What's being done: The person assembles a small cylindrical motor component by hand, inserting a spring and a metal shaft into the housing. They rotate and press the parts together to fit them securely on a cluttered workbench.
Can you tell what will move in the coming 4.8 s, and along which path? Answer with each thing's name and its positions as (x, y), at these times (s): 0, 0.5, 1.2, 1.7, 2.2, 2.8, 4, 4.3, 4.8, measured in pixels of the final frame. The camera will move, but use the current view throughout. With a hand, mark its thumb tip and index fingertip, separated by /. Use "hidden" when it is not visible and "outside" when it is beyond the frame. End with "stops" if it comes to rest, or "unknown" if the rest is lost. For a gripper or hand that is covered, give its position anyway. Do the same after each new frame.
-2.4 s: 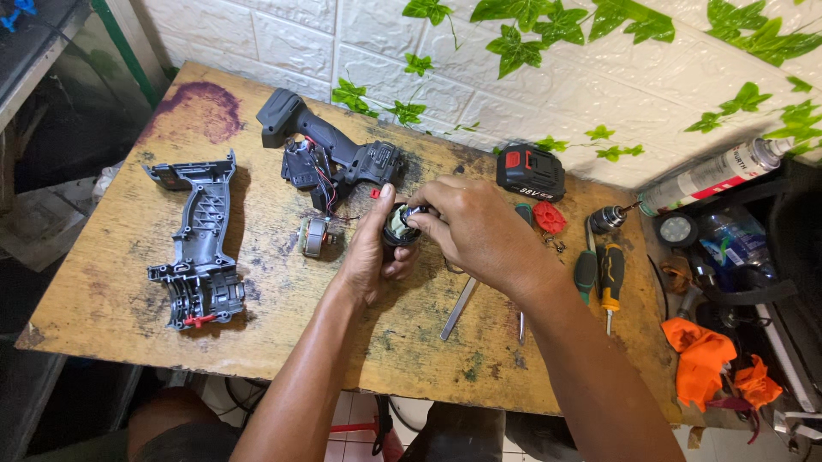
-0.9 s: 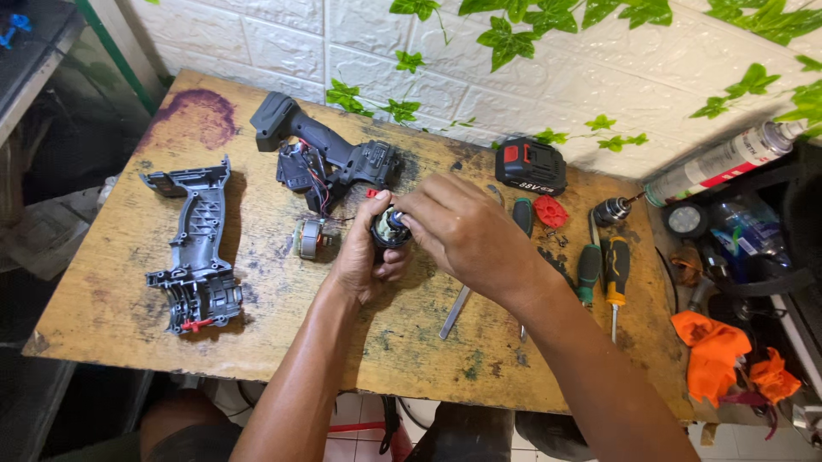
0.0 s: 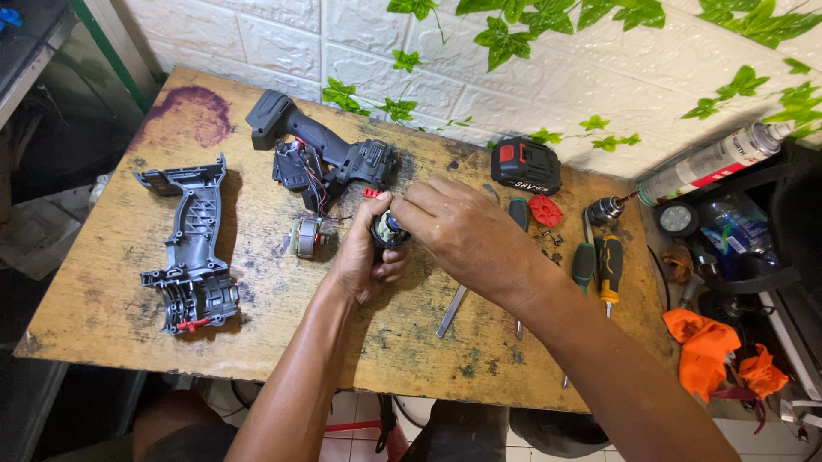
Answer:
short metal spindle shaft: (394, 222) (398, 221) (401, 232) hidden hidden hidden (415, 244) (447, 247) (454, 252)
left hand: (386, 192)/(398, 237) (389, 193)/(401, 234) (394, 198)/(409, 232) (405, 203)/(416, 225) (401, 199)/(413, 221) (397, 196)/(412, 222) (383, 187)/(401, 213) (385, 192)/(406, 220) (388, 193)/(409, 223)
right hand: (402, 219)/(405, 217) (402, 220)/(408, 212) (413, 232)/(411, 226) (420, 244)/(414, 238) (419, 234)/(403, 228) (411, 227)/(407, 232) (419, 252)/(417, 240) (457, 259)/(462, 247) (465, 267)/(473, 255)

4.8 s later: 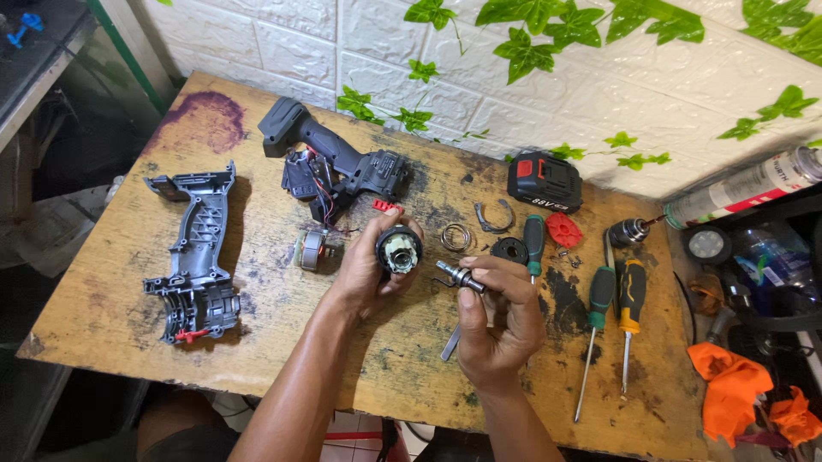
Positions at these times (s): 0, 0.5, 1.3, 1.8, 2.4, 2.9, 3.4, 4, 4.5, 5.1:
black and white cylindrical gearbox housing: (398, 249) (402, 248) (404, 241) (398, 240) (398, 242) (398, 244) (402, 242) (401, 242) (402, 235) (404, 232)
short metal spindle shaft: (461, 277) (474, 281) (455, 280) (452, 280) (449, 282) (449, 279) (443, 280) (443, 280) (440, 280) (426, 282)
left hand: (397, 208)/(416, 241) (395, 206)/(416, 235) (389, 200)/(429, 208) (381, 201)/(429, 201) (384, 205)/(424, 205) (383, 206)/(424, 204) (384, 205)/(423, 199) (385, 208)/(426, 203) (385, 204)/(419, 201) (382, 203)/(414, 201)
right hand: (472, 294)/(481, 281) (481, 296)/(486, 280) (453, 283)/(457, 276) (452, 284)/(456, 277) (449, 285)/(451, 279) (449, 282)/(452, 276) (443, 281)/(450, 277) (439, 284)/(444, 281) (435, 287)/(442, 279) (434, 294)/(434, 288)

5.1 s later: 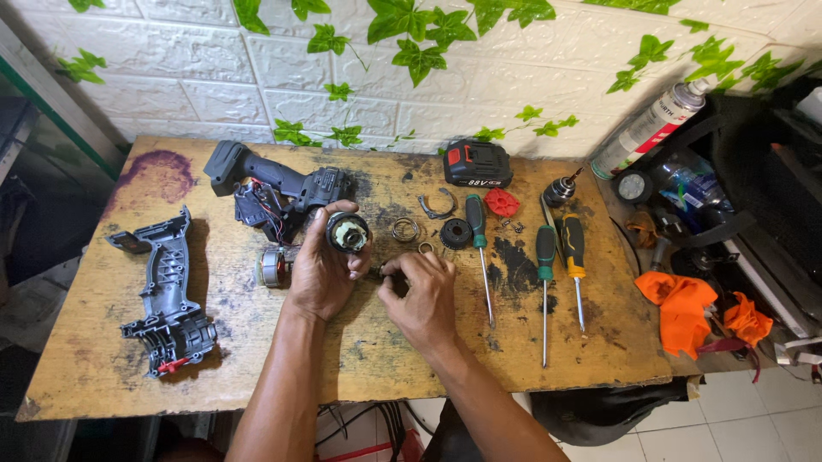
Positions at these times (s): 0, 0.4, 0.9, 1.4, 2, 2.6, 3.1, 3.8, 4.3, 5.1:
black and white cylindrical gearbox housing: (348, 232) (342, 233) (339, 234) (327, 232) (329, 233) (338, 233) (346, 232) (348, 231) stops
short metal spindle shaft: (379, 272) (379, 273) (376, 278) (380, 276) (385, 273) (357, 248) (351, 244) (345, 241) (342, 238) (351, 235)
left hand: (321, 211)/(351, 204) (319, 210)/(351, 204) (317, 210)/(351, 206) (305, 209)/(337, 204) (307, 209)/(337, 204) (317, 210)/(344, 206) (323, 211)/(349, 207) stops
right hand: (389, 281)/(386, 275) (389, 284)/(386, 276) (389, 286)/(385, 278) (387, 287)/(384, 275) (397, 281)/(393, 276) (374, 261)/(376, 261) (364, 254)/(359, 252) (358, 250)/(352, 250) (354, 248)/(347, 246) (363, 244)/(355, 234)

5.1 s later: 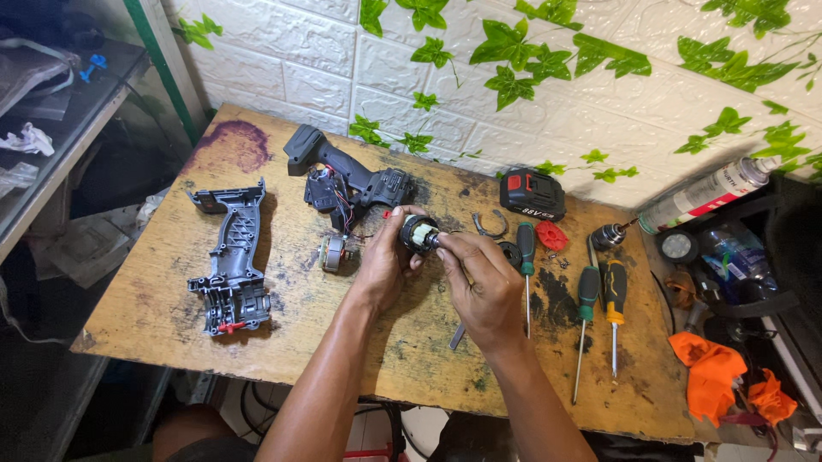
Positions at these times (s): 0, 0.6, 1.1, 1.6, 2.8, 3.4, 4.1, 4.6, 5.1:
black and white cylindrical gearbox housing: (419, 234) (420, 233) (422, 234) (439, 232) (441, 238) (440, 237) (440, 238) (441, 239) (443, 245)
short metal spindle shaft: (434, 239) (436, 239) (443, 240) (469, 238) (472, 247) (473, 247) (468, 246) (466, 247) (460, 249)
left hand: (397, 209)/(421, 212) (398, 210)/(421, 212) (398, 212)/(424, 212) (428, 227)/(437, 209) (426, 226)/(433, 230) (425, 225)/(435, 227) (427, 224)/(436, 229) (426, 224)/(434, 235) (429, 223)/(437, 257)
right hand: (444, 249)/(440, 238) (446, 246)/(444, 236) (457, 244)/(451, 234) (475, 247)/(475, 235) (471, 253)/(472, 240) (469, 256)/(475, 239) (474, 252)/(472, 249) stops

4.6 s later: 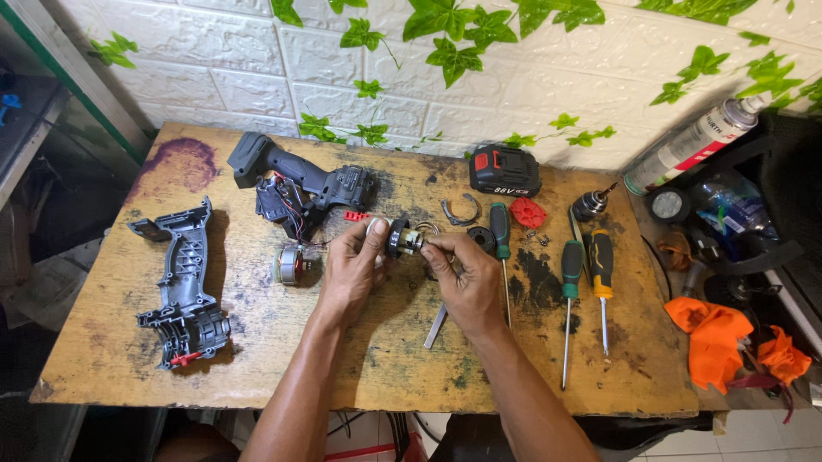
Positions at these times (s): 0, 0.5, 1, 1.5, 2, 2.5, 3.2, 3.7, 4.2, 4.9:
black and white cylindrical gearbox housing: (397, 236) (397, 243) (386, 237) (382, 236) (373, 231) (382, 288) (371, 314) (376, 308) stops
short metal spindle shaft: (423, 241) (415, 245) (404, 238) (392, 230) (376, 225) hidden hidden hidden hidden hidden
left hand: (379, 222)/(392, 232) (379, 222)/(395, 256) (391, 224)/(393, 242) (353, 212)/(382, 244) (348, 214)/(390, 251) (407, 309)/(378, 290) (401, 330)/(360, 269) (395, 329)/(377, 286) stops
right hand: (428, 245)/(428, 245) (422, 248)/(426, 245) (411, 241)/(412, 240) (399, 232)/(402, 239) (375, 223)/(389, 232) (392, 259)/(395, 270) (371, 301)/(388, 309) (371, 299)/(392, 303) stops

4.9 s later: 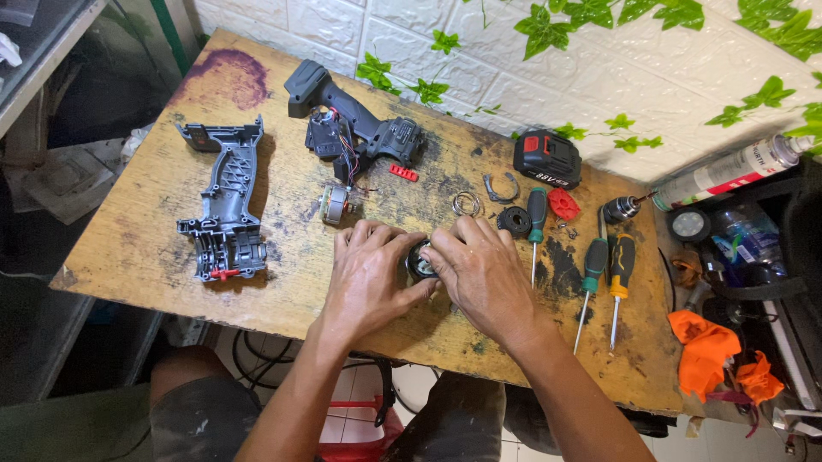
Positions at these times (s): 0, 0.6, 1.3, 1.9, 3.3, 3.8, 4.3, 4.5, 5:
black and white cylindrical gearbox housing: (421, 261) (422, 260) (422, 262) (422, 262) (427, 265) (431, 267) (436, 265) stops
left hand: (431, 289)/(424, 241) (433, 287)/(423, 241) (437, 291)/(424, 243) (434, 291)/(416, 249) (445, 259)/(443, 250) (445, 254)/(441, 250) (442, 251)/(430, 231) (440, 252)/(428, 229) (434, 251)/(420, 227)
right hand: (423, 253)/(442, 259) (422, 253)/(441, 259) (423, 256)/(440, 260) (423, 257)/(440, 258) (435, 258)/(437, 260) (437, 260)/(439, 259) (418, 292)/(443, 245) (417, 289)/(435, 241) (420, 282)/(444, 243)

